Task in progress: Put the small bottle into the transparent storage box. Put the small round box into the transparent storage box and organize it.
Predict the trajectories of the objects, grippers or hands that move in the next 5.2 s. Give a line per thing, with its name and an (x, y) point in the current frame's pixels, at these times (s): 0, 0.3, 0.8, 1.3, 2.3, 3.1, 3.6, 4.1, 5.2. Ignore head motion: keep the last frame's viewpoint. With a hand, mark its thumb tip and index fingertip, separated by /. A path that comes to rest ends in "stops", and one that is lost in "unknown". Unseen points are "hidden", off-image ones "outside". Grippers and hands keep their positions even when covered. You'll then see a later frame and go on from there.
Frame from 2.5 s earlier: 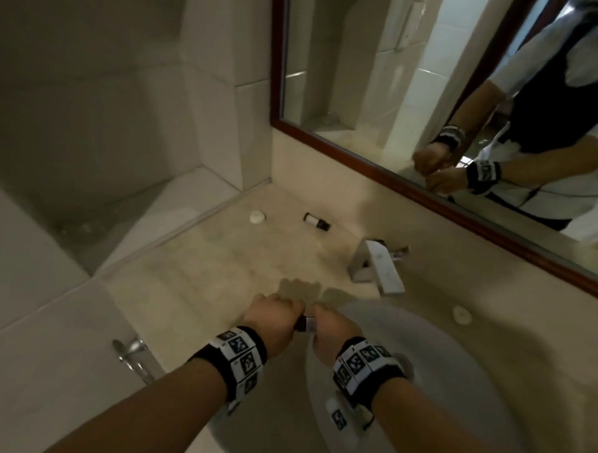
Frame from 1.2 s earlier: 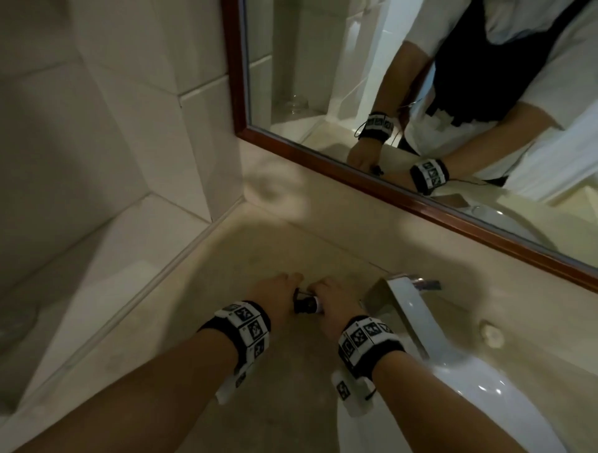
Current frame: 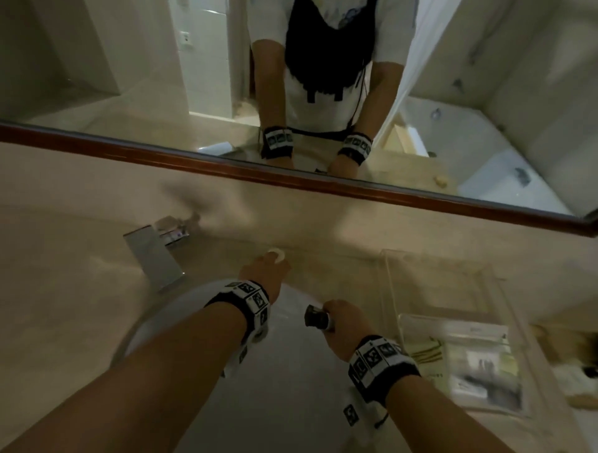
small dark bottle with white label: (320, 321) (316, 317) (349, 333) (543, 447) (562, 432) (565, 437) (566, 431) stops
small dark bottle with white label: (318, 313) (314, 308) (346, 324) (527, 429) (519, 427) (527, 424) (513, 420) stops
small round white box: (277, 255) (285, 254) hidden hidden hidden hidden hidden hidden (505, 391)
small round yellowish box: hidden hidden outside hidden hidden hidden outside (591, 441) (531, 396)
left hand: (273, 284)/(288, 262) (279, 275)/(286, 261) (312, 310)/(316, 302) (475, 421)/(473, 400) (481, 424)/(476, 401) (503, 431)/(501, 405) outside/(567, 444) (524, 427)/(521, 399) (496, 400)/(485, 362)
right hand: (325, 322)/(327, 327) (322, 321)/(320, 319) (348, 331)/(348, 331) (509, 426)/(498, 407) (525, 416)/(524, 422) (538, 422)/(519, 404) outside (559, 436)/(549, 413) (518, 389)/(504, 373)

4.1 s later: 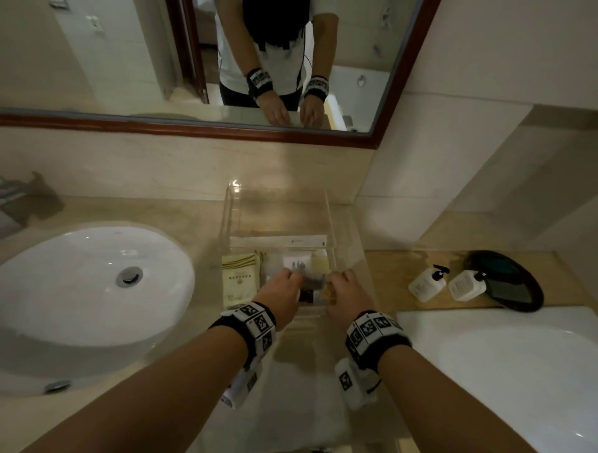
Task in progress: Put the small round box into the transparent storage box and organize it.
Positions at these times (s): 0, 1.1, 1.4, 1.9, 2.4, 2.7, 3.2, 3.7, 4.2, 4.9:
small dark bottle with white label: (284, 291) (284, 291) (284, 291) (284, 291) (284, 291) (284, 291) (267, 291) (269, 292) (269, 286) (265, 280)
small round white box: hidden hidden hidden hidden (316, 233) (308, 231) (291, 225) stops
small round white box: hidden (284, 265) (281, 261) (275, 255) stops
small round yellowish box: (329, 292) (301, 265) (299, 258) (294, 247) stops
transparent storage box tray with toiletries: (278, 275) (278, 275) (278, 275) (278, 275) (278, 275) (278, 275) (278, 275) (278, 275) (278, 275) (276, 258)
left hand: (298, 297)/(303, 279) (293, 286)/(294, 261) (301, 272)/(305, 251) (284, 269)/(296, 248) (285, 269)/(290, 250) (283, 270)/(284, 251) (256, 292)/(254, 264) (253, 318)/(258, 266) (257, 308)/(261, 264) (251, 298)/(252, 259)
right hand: (331, 301)/(327, 287) (311, 275)/(308, 267) (294, 260)/(294, 267) (324, 253)/(330, 262) (321, 255)/(323, 252) (292, 259)/(292, 261) (270, 309)/(275, 301) (274, 308)/(274, 299) (273, 298)/(275, 288) (270, 293)/(265, 284)

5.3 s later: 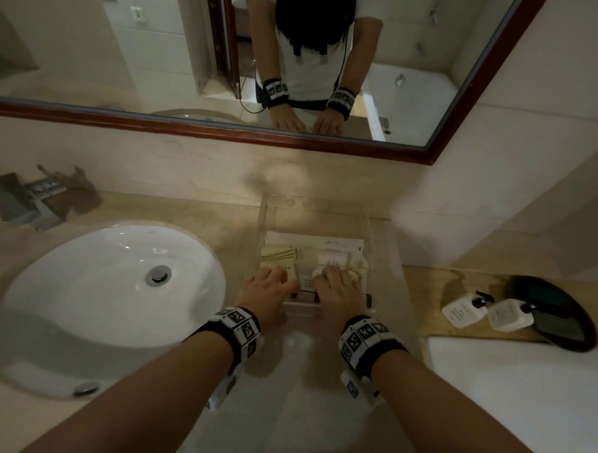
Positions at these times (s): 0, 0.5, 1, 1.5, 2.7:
transparent storage box tray with toiletries: (314, 272) (314, 267) (314, 264) (315, 266) (314, 247)
left hand: (287, 315)/(297, 286) (290, 310)/(297, 281) (287, 306)/(288, 280) (289, 309)/(283, 293) (289, 283)/(287, 263)
right hand: (311, 334)/(318, 298) (310, 309)/(316, 269) (309, 309)/(317, 279) (316, 309)/(316, 291) (333, 287)/(341, 265)

